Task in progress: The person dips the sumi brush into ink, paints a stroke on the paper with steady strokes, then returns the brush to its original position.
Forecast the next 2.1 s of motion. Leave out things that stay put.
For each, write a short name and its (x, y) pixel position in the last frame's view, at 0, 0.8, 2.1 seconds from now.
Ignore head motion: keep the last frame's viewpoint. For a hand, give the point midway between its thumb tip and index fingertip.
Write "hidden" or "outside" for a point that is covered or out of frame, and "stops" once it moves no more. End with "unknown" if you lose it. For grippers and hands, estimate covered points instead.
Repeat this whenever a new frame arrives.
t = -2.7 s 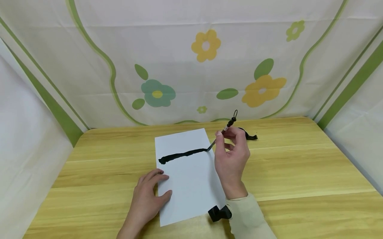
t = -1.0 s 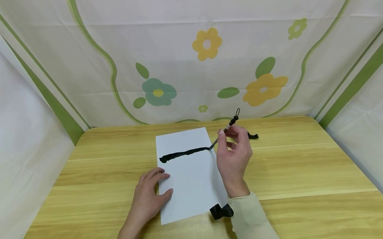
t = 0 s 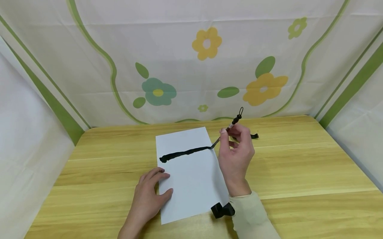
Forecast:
sumi brush with brown handle and black loop: (226, 132) (230, 131) (244, 129)
right hand: (227, 129) (233, 127) (254, 124)

